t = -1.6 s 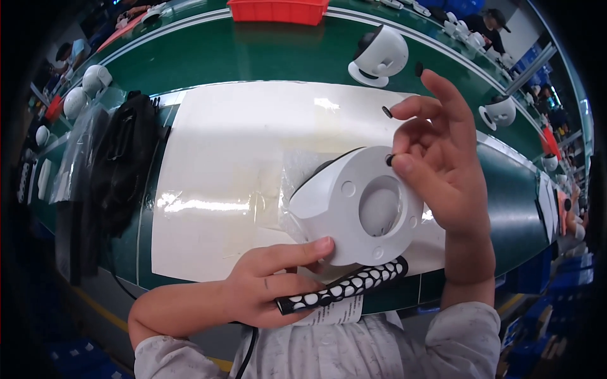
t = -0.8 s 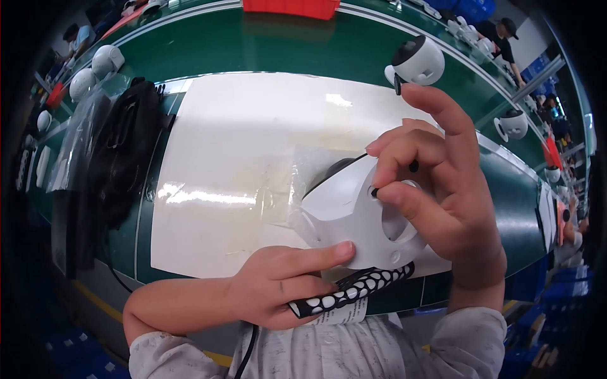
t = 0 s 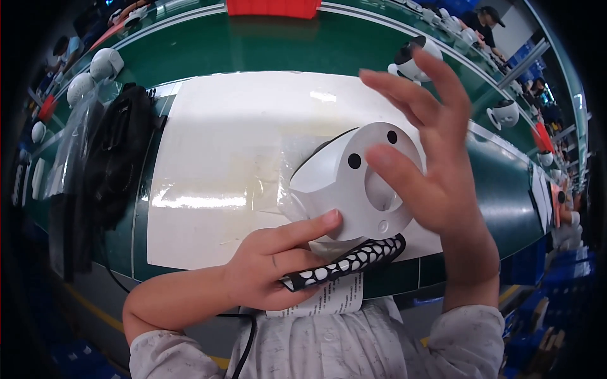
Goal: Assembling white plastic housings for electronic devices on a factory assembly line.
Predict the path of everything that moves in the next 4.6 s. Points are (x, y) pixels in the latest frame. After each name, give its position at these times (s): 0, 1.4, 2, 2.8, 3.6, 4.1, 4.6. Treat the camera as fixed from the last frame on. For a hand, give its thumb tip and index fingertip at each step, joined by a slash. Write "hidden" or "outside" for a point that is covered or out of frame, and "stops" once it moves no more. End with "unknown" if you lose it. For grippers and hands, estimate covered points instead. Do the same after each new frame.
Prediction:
white round fan housing: (351, 185) (364, 176) (379, 172) (372, 167) (372, 162) (419, 52) (427, 56)
white round fan housing: (415, 59) (415, 59) (415, 59) (415, 59) (415, 59) (415, 59) (478, 80)
black adhesive pad sheet: (341, 267) (344, 261) (354, 257) (341, 254) (342, 250) (298, 212) (284, 219)
left hand: (313, 279)/(320, 264) (327, 265)/(330, 246) (327, 264)/(337, 248) (312, 261)/(321, 242) (314, 254)/(323, 237) (273, 215)/(264, 180) (242, 214)/(239, 187)
right hand: (377, 162)/(412, 61) (402, 235)/(404, 214) (364, 259)/(367, 254) (422, 204)/(428, 192) (425, 187)/(427, 149) (386, 78)/(387, 69) (441, 93)/(452, 94)

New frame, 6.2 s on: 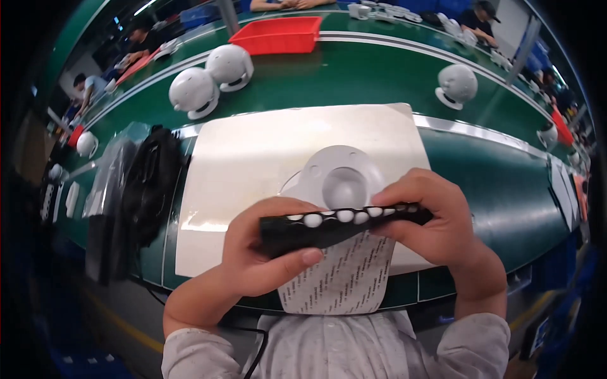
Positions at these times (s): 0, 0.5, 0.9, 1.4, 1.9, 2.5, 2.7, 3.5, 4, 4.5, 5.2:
white round fan housing: (337, 180) (337, 180) (337, 180) (337, 180) (327, 197) (315, 188) (312, 186) (323, 173) (329, 169) (326, 162) (325, 129)
black adhesive pad sheet: (340, 232) (310, 253) (314, 261) (332, 261) (336, 254) (339, 248) (339, 247) (335, 238) (335, 231) (351, 225) (347, 227)
left hand: (313, 253)/(308, 210) (301, 261)/(297, 249) (306, 269)/(311, 253) (306, 276)/(316, 256) (309, 265)/(311, 252) (316, 260)/(315, 247) (319, 260)/(318, 245) (317, 243)/(312, 231) (321, 241)/(317, 232) (333, 238)/(319, 229) (328, 234)/(321, 224)
right hand: (374, 255)/(371, 206) (334, 253)/(338, 236) (334, 273)/(323, 274) (353, 220)/(353, 187) (363, 155)/(349, 91) (330, 172)/(323, 98) (329, 175)/(323, 106) (358, 212)/(364, 205) (363, 227)/(357, 213) (390, 181)/(387, 174) (396, 150)/(384, 138)

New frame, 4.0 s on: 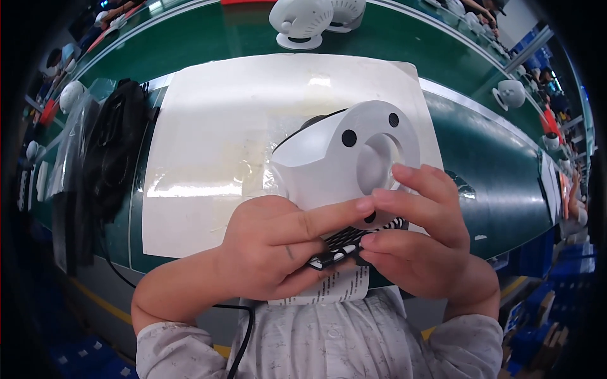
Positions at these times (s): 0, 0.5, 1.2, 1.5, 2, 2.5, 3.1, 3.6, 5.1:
white round fan housing: (343, 161) (347, 160) (372, 134) (449, 44) (446, 57) stops
white round fan housing: (346, 11) (346, 11) (346, 11) (346, 11) (385, 6) (436, 49) (453, 101) stops
white round fan housing: (301, 20) (301, 20) (301, 20) (301, 20) (301, 20) (301, 20) (301, 20) (367, 18) (265, 142)
black adhesive pad sheet: (343, 251) (363, 243) (357, 245) (351, 234) (335, 232) (316, 221) (296, 217) (296, 216) (256, 200)
left hand: (321, 259)/(318, 248) (339, 257)/(321, 243) (332, 250)/(324, 237) (321, 247)/(307, 241) (310, 251)/(297, 236) (293, 237)/(285, 216) (275, 236)/(269, 212) (276, 235)/(297, 207) (247, 209)/(246, 183)
right hand: (380, 251)/(378, 237) (417, 189)/(418, 183) (434, 154)/(415, 128) (446, 73)/(446, 64) (387, 47)/(383, 41) (439, 95)/(435, 85) (376, 90)/(377, 83) (384, 42)/(385, 34) (287, 205)/(282, 170)

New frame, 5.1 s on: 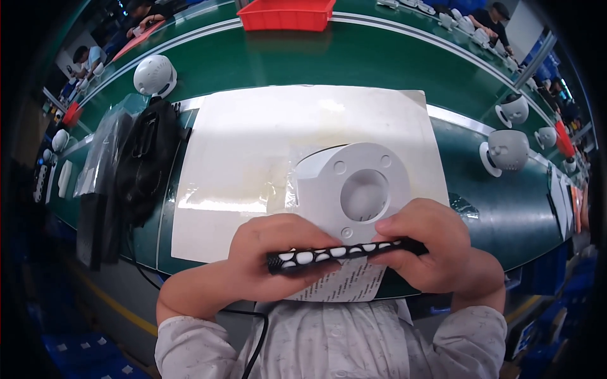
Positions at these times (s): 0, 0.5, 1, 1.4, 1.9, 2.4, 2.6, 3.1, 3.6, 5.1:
white round fan housing: (352, 191) (352, 191) (352, 191) (352, 191) (344, 194) (336, 190) (340, 191) (329, 188) (338, 183) (343, 182)
left hand: (326, 265)/(335, 239) (324, 264)/(332, 246) (320, 263)/(327, 244) (328, 268)/(336, 247) (328, 272)/(336, 252) (322, 269)/(332, 252) (327, 268)/(338, 251) (326, 272)/(341, 253) (320, 271)/(342, 257) (326, 269)/(316, 260)
right hand: (372, 262)/(377, 228) (383, 256)/(388, 238) (403, 264)/(403, 257) (380, 283)/(376, 252) (398, 165)/(442, 83) (387, 204)/(400, 145) (377, 170)/(405, 77) (352, 162)/(361, 75) (370, 219)/(375, 207) (355, 275)/(344, 273)

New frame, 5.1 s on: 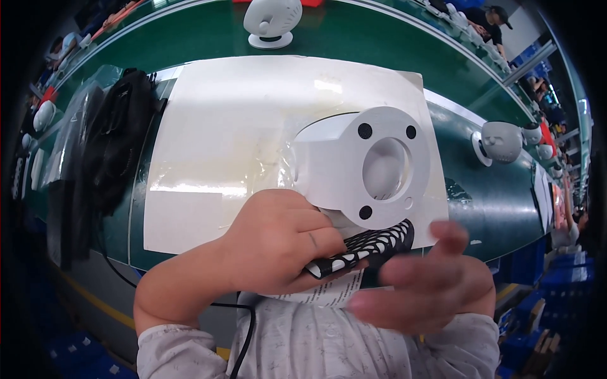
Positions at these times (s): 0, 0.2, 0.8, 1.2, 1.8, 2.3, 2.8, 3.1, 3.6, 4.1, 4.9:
white round fan housing: (360, 167) (360, 167) (362, 170) (417, 120) (472, 81) stops
white round fan housing: (272, 19) (272, 19) (272, 19) (272, 19) (272, 19) (368, 21) (365, 163) (359, 162) stops
black adhesive pad sheet: (360, 251) (359, 253) (355, 251) (355, 248) (360, 255) (352, 248) (359, 274) (354, 257) (353, 257) (349, 255) (346, 252)
left hand: (335, 262)/(326, 254) (336, 261)/(331, 251) (347, 255)/(332, 245) (335, 260)/(330, 249) (340, 276)/(343, 252) (336, 264)/(357, 236) (326, 280)/(363, 267) (327, 267)/(354, 242) (310, 260)/(327, 246) (306, 260)/(323, 247) (319, 256)/(329, 240)
right hand: (371, 270)/(366, 270) (417, 204)/(421, 195) (415, 232)/(426, 186) (472, 121)/(449, 108) (416, 68)/(409, 62) (362, 51)/(368, 42) (414, 147)/(395, 143) (399, 293)/(425, 235) (401, 271)/(429, 210) (401, 257)/(417, 229) (383, 289)/(392, 277)

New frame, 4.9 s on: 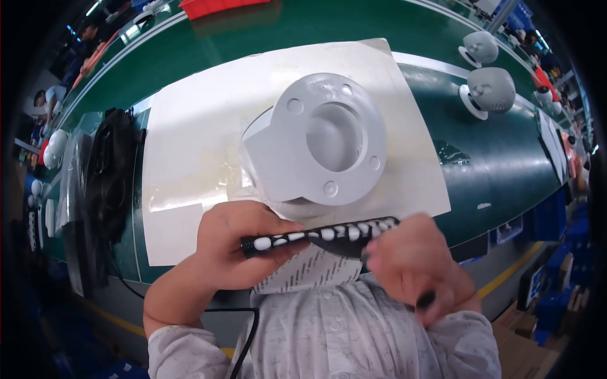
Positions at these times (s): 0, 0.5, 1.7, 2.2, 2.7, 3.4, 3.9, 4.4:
white round fan housing: (315, 142) (315, 142) (316, 159) (327, 155) (329, 154) stops
left hand: (294, 249)/(296, 231) (286, 243)/(287, 229) (295, 241)/(300, 231) (297, 243)/(301, 229) (301, 237)/(300, 221) (302, 249)/(288, 233) (305, 239)/(286, 231) (302, 239)/(290, 229)
right hand: (365, 278)/(369, 264) (376, 247)/(378, 214) (327, 119)/(334, 25) (360, 166)/(370, 147) (360, 208)/(350, 185) (361, 236)/(360, 235) (390, 177)/(386, 168) (401, 171)/(398, 137)

